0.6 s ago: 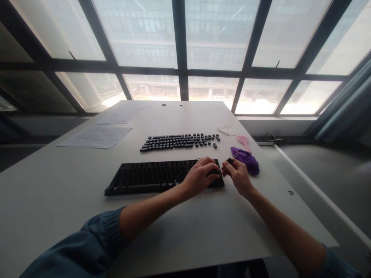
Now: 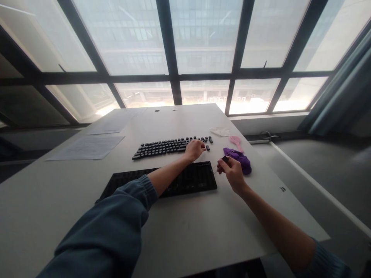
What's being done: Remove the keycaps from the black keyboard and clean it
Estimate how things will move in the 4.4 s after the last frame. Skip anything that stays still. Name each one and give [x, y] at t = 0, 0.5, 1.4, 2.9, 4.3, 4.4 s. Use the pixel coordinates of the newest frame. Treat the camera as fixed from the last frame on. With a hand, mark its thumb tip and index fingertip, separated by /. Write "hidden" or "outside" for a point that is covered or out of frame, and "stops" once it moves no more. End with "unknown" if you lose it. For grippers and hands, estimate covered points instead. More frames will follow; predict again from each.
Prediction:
wire keycap puller: [225, 160] [222, 160] [217, 164] [216, 165] [205, 161] [205, 162]
left hand: [206, 150]/[205, 149] [205, 147]/[203, 144] [206, 192]/[207, 187] [199, 151]/[199, 150] [197, 195]/[196, 188] [197, 193]/[196, 188]
right hand: [219, 160]/[219, 165] [214, 165]/[214, 167] [210, 169]/[211, 172] [209, 170]/[209, 172] [198, 165]/[199, 168] [198, 166]/[199, 168]

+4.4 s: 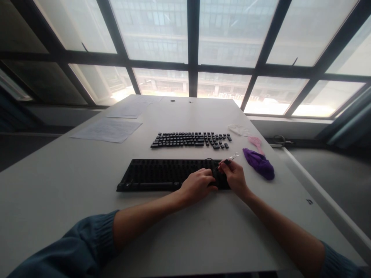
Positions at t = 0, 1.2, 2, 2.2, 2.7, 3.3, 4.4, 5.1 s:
black keycap: hidden [212, 148] [207, 156] [208, 147] [208, 146] [214, 147] stops
left hand: [217, 190]/[216, 185] [213, 149]/[211, 147] [208, 156]/[208, 157] [206, 149]/[208, 151] [206, 148]/[209, 149] [205, 154]/[209, 153] [209, 177]/[207, 173] [211, 188]/[211, 184]

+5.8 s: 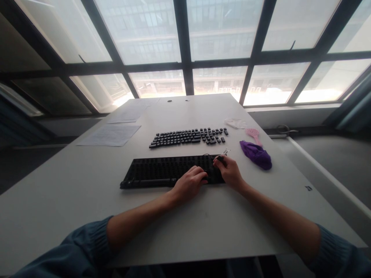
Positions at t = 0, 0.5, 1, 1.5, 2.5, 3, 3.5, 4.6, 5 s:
black keycap: hidden hidden hidden [203, 162] [204, 142] stops
black keycap: hidden hidden hidden hidden hidden hidden [200, 169] [201, 144] [202, 146]
left hand: [207, 181]/[208, 179] [207, 182]/[208, 179] [208, 182]/[208, 179] [205, 164]/[205, 160] [206, 145]/[204, 142] [203, 146]/[203, 147] [200, 171]/[199, 169] [202, 147]/[200, 145] [203, 146]/[201, 144]

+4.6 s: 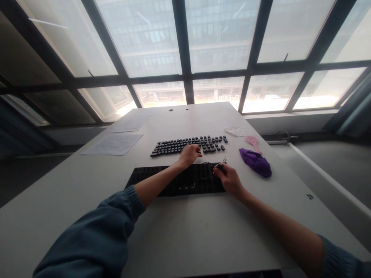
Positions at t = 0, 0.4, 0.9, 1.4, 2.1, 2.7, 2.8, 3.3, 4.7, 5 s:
wire keycap puller: [221, 165] [221, 164] [221, 165] [222, 165] [225, 163] [207, 163] stops
black keyboard: [176, 180] [176, 180] [176, 180] [176, 180] [186, 183] [183, 183] stops
black keycap: hidden hidden hidden hidden hidden hidden hidden [196, 174] [196, 153] [196, 153]
left hand: [202, 155]/[200, 153] [203, 154]/[201, 152] [198, 150]/[196, 147] [194, 150]/[194, 146] [150, 178]/[153, 178] [202, 198]/[202, 193] [203, 196]/[203, 192] [195, 177]/[196, 171] [194, 193]/[195, 185] [195, 197]/[196, 189]
right hand: [215, 169]/[214, 172] [215, 169]/[214, 172] [215, 169]/[214, 172] [215, 169]/[214, 172] [217, 168]/[218, 169] [200, 167]/[200, 168] stops

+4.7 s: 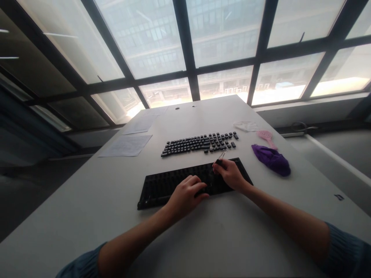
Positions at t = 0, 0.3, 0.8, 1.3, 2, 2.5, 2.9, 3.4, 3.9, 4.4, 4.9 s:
black keycap: hidden hidden hidden [203, 185] [202, 153] stops
black keycap: hidden hidden hidden hidden hidden hidden hidden hidden hidden [197, 187] [193, 154]
left hand: [207, 193]/[207, 185] [208, 196]/[208, 188] [207, 194]/[208, 190] [204, 187]/[204, 183] [202, 153]/[202, 152] [201, 150]/[199, 148] [195, 173]/[196, 171] [202, 199]/[202, 190] [203, 198]/[202, 191] [198, 190]/[198, 185] [194, 154]/[193, 152]

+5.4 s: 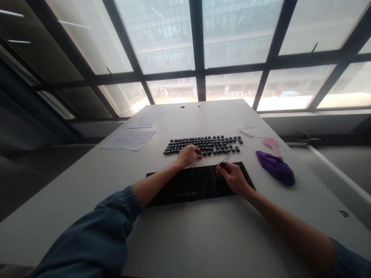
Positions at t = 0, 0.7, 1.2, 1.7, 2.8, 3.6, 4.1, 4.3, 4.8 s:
black keycap: [200, 155] [188, 155] [190, 155] [199, 154] stops
left hand: [201, 156]/[201, 153] [187, 153]/[189, 153] [190, 154]/[189, 159] [187, 154]/[187, 157] [194, 152]/[194, 150] [182, 154]/[185, 152] [181, 152]/[185, 149] [181, 152]/[185, 150] [181, 154]/[184, 153]

